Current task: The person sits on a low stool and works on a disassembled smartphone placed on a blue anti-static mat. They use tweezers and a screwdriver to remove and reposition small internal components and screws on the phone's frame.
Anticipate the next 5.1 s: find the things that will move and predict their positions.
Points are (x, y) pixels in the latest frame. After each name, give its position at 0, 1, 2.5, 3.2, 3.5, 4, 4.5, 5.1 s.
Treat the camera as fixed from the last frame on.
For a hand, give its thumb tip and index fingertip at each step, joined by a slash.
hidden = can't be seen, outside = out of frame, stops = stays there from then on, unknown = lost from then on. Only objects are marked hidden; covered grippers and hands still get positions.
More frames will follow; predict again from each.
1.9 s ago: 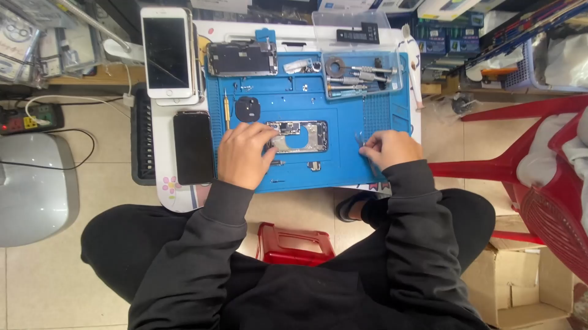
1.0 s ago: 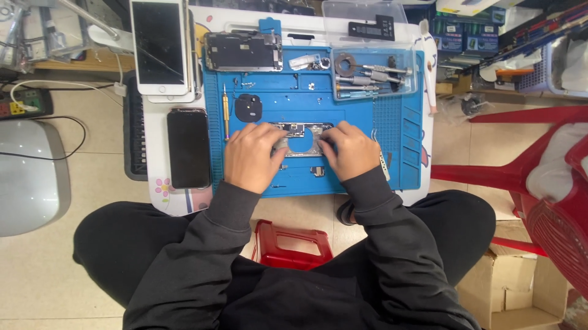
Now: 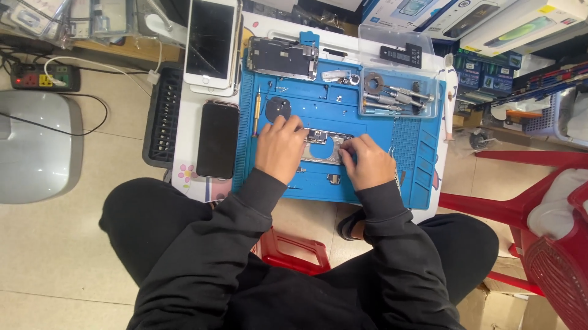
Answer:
left hand: (302, 143)/(305, 134) (269, 114)/(269, 87) (310, 122)/(312, 122) (299, 139)/(298, 132) (301, 138)/(300, 129) (295, 138)/(297, 132) (286, 142)/(294, 132) (283, 146)/(293, 138)
right hand: (342, 152)/(344, 149) (312, 121)/(318, 125) (346, 140)/(349, 134) (351, 138)/(349, 136) (354, 133)/(354, 132) (352, 138)/(345, 133) (352, 140)/(345, 137) (354, 148)/(347, 141)

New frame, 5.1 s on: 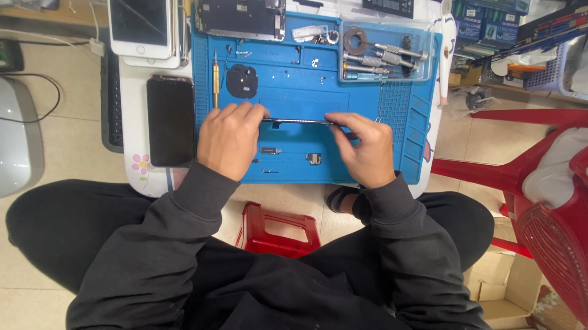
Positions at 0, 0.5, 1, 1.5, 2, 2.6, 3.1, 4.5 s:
metal tweezers: (382, 150) (382, 150) (382, 150) (381, 158) (400, 139) (362, 139) (355, 132) (368, 154)
left hand: (253, 124)/(264, 115) (259, 126)/(265, 110) (256, 128)/(262, 113) (255, 125)/(261, 112) (258, 125)/(269, 107) (266, 130)/(274, 106) (271, 138)/(277, 106) (307, 145)/(309, 126)
right hand: (334, 124)/(325, 116) (337, 127)/(327, 117) (377, 140)/(381, 138) (378, 145)/(385, 147) (389, 135)/(385, 122) (342, 120)/(342, 116) (343, 115)/(341, 114) (363, 149)/(370, 145)

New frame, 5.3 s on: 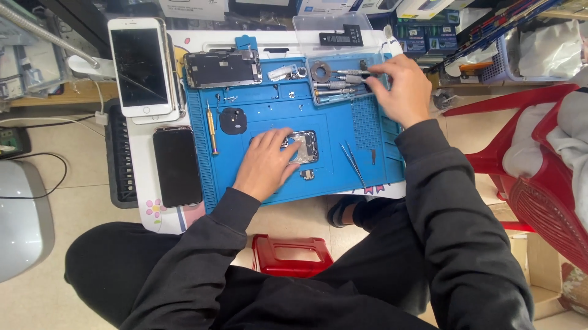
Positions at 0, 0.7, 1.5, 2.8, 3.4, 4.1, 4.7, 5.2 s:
small dark pry blade: (373, 157) (373, 157) (373, 157) (373, 157) (375, 157) (351, 141) (322, 142) (320, 139)
right hand: (369, 77)/(370, 71) (349, 96)/(356, 98) (377, 78)/(379, 80) (383, 82)/(381, 81) (377, 153)/(379, 154) (353, 142)/(353, 137) (325, 142)/(323, 141) (325, 145)/(326, 142)

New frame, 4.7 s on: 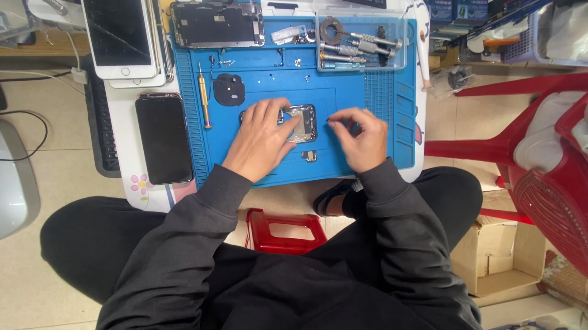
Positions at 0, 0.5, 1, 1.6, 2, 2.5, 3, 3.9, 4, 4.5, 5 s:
small dark pry blade: (330, 121) (327, 118) (329, 118) (323, 123) (309, 123) (301, 121) stops
right hand: (333, 120)/(331, 119) (332, 123)/(333, 121) (335, 124)/(336, 122) (330, 124)/(323, 120) (316, 124)/(310, 123) (306, 127)/(302, 123) (309, 129)/(303, 125) (307, 127)/(303, 126) (306, 127)/(302, 127) stops

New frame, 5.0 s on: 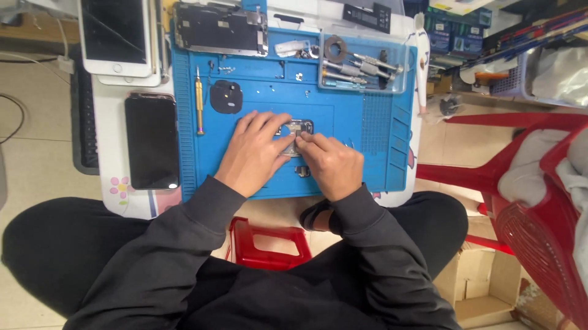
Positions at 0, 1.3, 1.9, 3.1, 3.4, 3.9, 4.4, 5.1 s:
left hand: (286, 156)/(290, 139) (284, 157)/(294, 122) (286, 157)/(295, 127) (284, 157)/(293, 130) stops
right hand: (300, 145)/(299, 146) (302, 145)/(298, 144) (300, 144)/(299, 146) (301, 144)/(299, 144) (300, 144)/(299, 145) (301, 145)/(300, 146) (304, 142)/(300, 140) (314, 135)/(311, 127)

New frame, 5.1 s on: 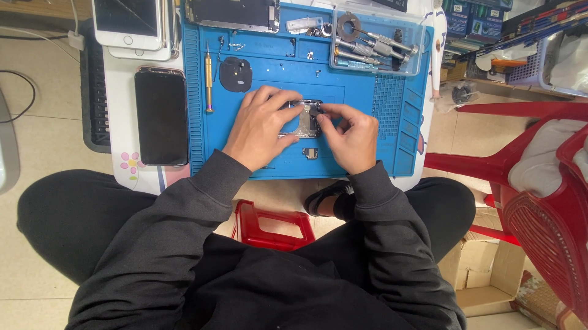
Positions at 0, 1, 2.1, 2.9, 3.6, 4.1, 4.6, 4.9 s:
small dark pry blade: (316, 111) (316, 108) (312, 108) (316, 110) (315, 112) (314, 110) (313, 110) (301, 116)
right hand: (324, 116)/(321, 107) (326, 111)/(322, 107) (326, 109)/(320, 106) (327, 113)/(322, 109) (325, 114)/(319, 109) (323, 112)/(316, 109) (321, 113)/(316, 110) (309, 119)/(304, 116)

